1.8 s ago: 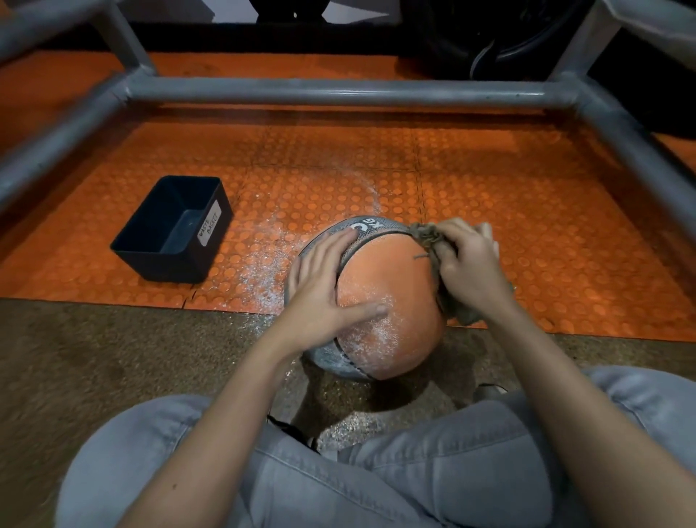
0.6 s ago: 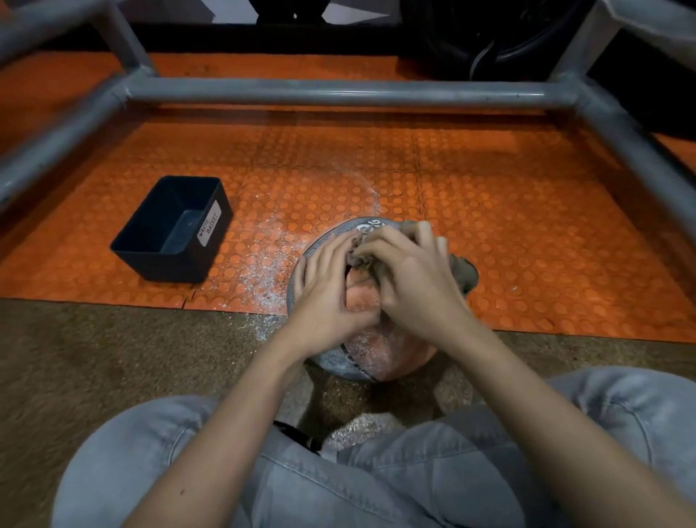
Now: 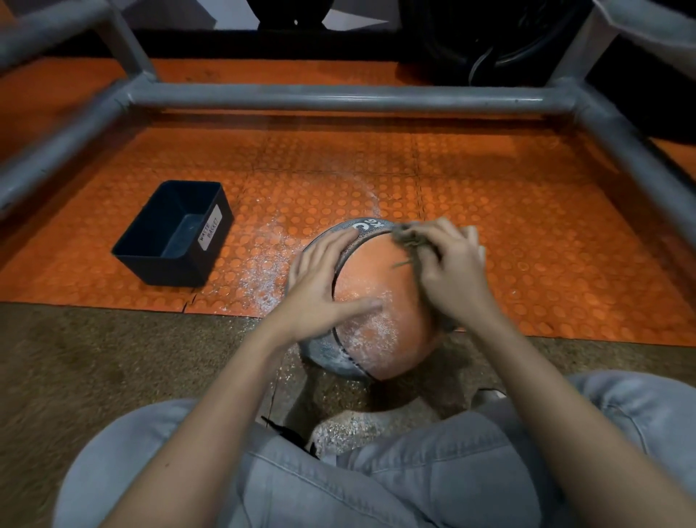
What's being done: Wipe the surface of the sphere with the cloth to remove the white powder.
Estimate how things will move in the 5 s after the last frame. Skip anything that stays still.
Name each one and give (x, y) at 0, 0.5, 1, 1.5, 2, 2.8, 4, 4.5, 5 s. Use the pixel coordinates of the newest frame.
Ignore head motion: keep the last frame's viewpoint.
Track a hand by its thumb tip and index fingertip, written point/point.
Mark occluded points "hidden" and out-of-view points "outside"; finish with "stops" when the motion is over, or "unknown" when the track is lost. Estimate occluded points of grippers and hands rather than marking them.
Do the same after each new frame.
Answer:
orange and gray medicine ball: (368, 299) (342, 288) (328, 295) (329, 296) (328, 295) (322, 296) (332, 291) stops
olive green cloth: (426, 261) (404, 290) (402, 263) (396, 252) (389, 244) (388, 282) (411, 284) (409, 287) (394, 279)
left hand: (386, 301)/(363, 224) (334, 224)/(332, 206) (332, 221)/(330, 212) (332, 221)/(331, 212) (335, 220)/(331, 212) (332, 220)/(329, 214) (335, 221)/(331, 210) (337, 221)/(331, 209) (331, 218)/(325, 207)
right hand: (419, 243)/(400, 234) (398, 299)/(378, 276) (401, 240)/(378, 230) (384, 227)/(357, 223) (376, 223)/(348, 220) (376, 282)/(348, 275) (411, 262)/(402, 251) (406, 263)/(395, 248) (392, 262)/(375, 243)

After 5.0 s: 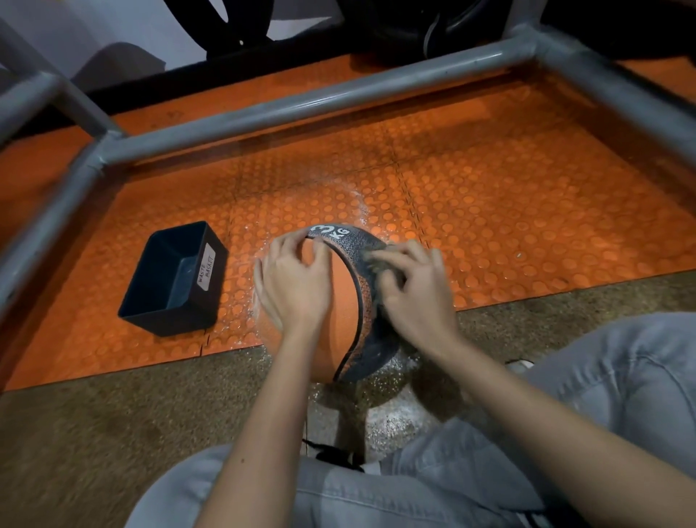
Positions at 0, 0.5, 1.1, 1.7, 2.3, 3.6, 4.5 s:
orange and gray medicine ball: (331, 305) (332, 308) (339, 308) (342, 309) stops
olive green cloth: (391, 278) (406, 284) (378, 266) (376, 270) (396, 266) (378, 265) (389, 273)
left hand: (314, 234)/(307, 224) (357, 281)/(318, 222) (381, 311)/(341, 224) (381, 316)/(344, 228) (389, 323)/(348, 230) (391, 328)/(350, 232) (376, 321)/(326, 229)
right hand: (385, 261)/(364, 247) (399, 258)/(390, 246) (367, 254)/(346, 249) (368, 264)/(344, 255) (387, 247)/(370, 236) (371, 252)/(349, 247) (378, 247)/(361, 241)

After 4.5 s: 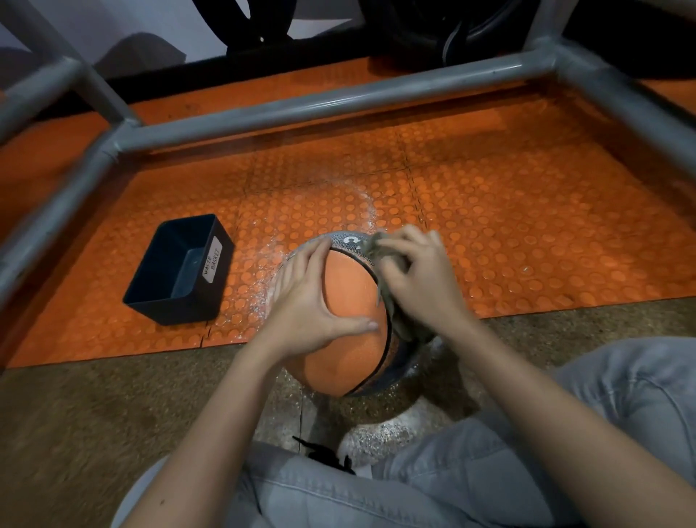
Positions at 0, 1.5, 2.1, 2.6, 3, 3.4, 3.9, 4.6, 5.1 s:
orange and gray medicine ball: (346, 314) (340, 310) (341, 311) (352, 314) (360, 311) (340, 307) (343, 309) (359, 309) (374, 307)
olive green cloth: (394, 278) (371, 282) (369, 273) (378, 273) (433, 275) (419, 295) (372, 300) (350, 304) (373, 281)
left hand: (378, 325)/(335, 230) (369, 306)/(320, 226) (375, 309)/(328, 227) (397, 323)/(351, 229) (417, 311)/(364, 225) (337, 265)/(314, 246) (337, 259)/(345, 251) (314, 273)/(316, 267) (396, 288)/(356, 245)
right hand: (385, 252)/(368, 244) (363, 277)/(342, 263) (365, 265)/(347, 255) (368, 259)/(349, 252) (422, 247)/(418, 263) (410, 253)/(405, 260) (372, 254)/(357, 230) (372, 233)/(348, 232) (404, 234)/(386, 225)

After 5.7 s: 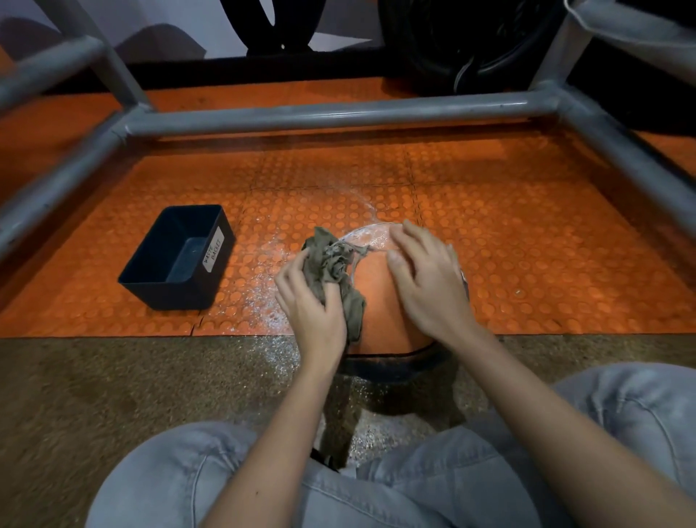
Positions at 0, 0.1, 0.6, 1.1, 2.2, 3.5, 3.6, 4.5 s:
orange and gray medicine ball: (388, 303) (386, 304) (395, 299) (407, 291) (403, 297) (407, 301) (408, 302) (400, 308)
olive green cloth: (333, 278) (329, 279) (332, 294) (374, 276) (360, 281) (382, 289) (397, 291) (354, 284)
left hand: (327, 280)/(310, 250) (322, 279)/(308, 246) (316, 286)/(319, 258) (398, 270)/(391, 251) (360, 264)/(360, 243) (377, 283)/(394, 268) (392, 302)/(409, 284) (357, 273)/(363, 258)
right hand: (394, 248)/(392, 226) (386, 261)/(389, 231) (413, 249)/(407, 223) (437, 232)/(435, 211) (426, 246)/(418, 223) (443, 262)/(435, 234) (444, 261)/(434, 234) (420, 276)/(413, 247)

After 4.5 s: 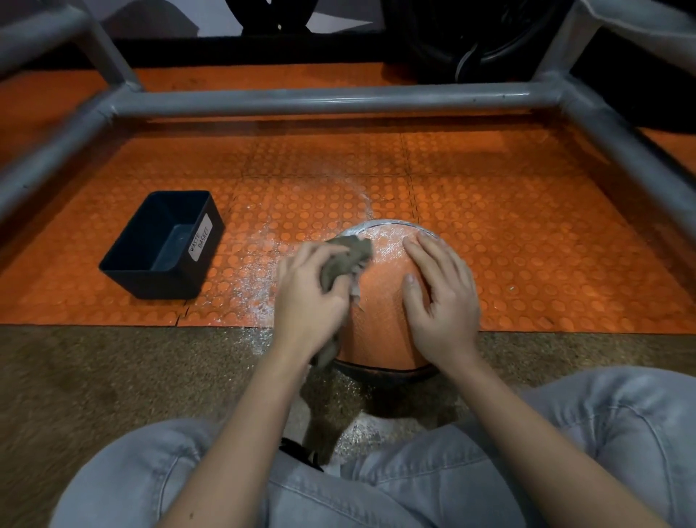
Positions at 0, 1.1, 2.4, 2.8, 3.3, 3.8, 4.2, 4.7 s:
olive green cloth: (343, 278) (353, 285) (324, 292) (309, 293) (303, 298) (315, 284) (349, 284) (349, 284)
left hand: (346, 267)/(353, 251) (353, 278)/(371, 263) (332, 275)/(345, 259) (315, 269)/(327, 255) (311, 269)/(318, 260) (324, 265)/(335, 248) (352, 273)/(364, 257) (353, 272)/(362, 259)
right hand: (411, 271)/(405, 240) (416, 268)/(410, 236) (413, 271)/(406, 238) (409, 272)/(402, 239) (397, 270)/(391, 239) (400, 271)/(394, 238) (405, 269)/(398, 238) (406, 270)/(399, 237)

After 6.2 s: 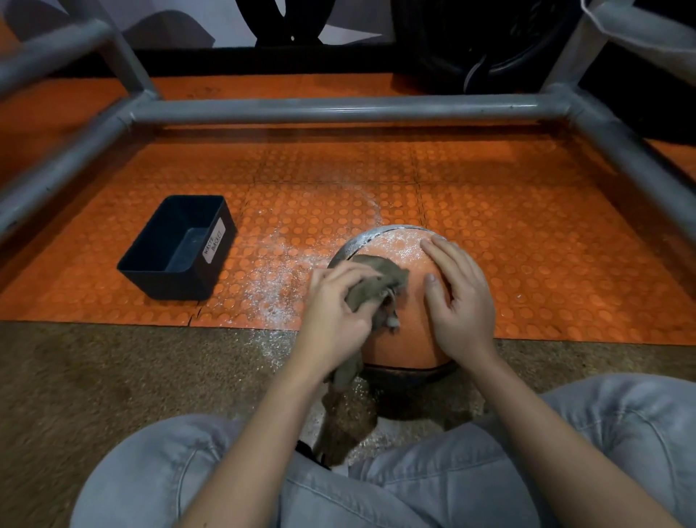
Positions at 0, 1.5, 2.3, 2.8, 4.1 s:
olive green cloth: (372, 298) (348, 284) (366, 311) (368, 301) (352, 281)
left hand: (378, 288)/(389, 275) (352, 257)/(362, 245) (367, 299)/(379, 289) (370, 292)/(381, 283) (354, 264)/(366, 252)
right hand: (431, 269)/(422, 240) (413, 272)/(410, 240) (404, 271)/(396, 242) (403, 273)/(393, 245) (408, 278)/(398, 248)

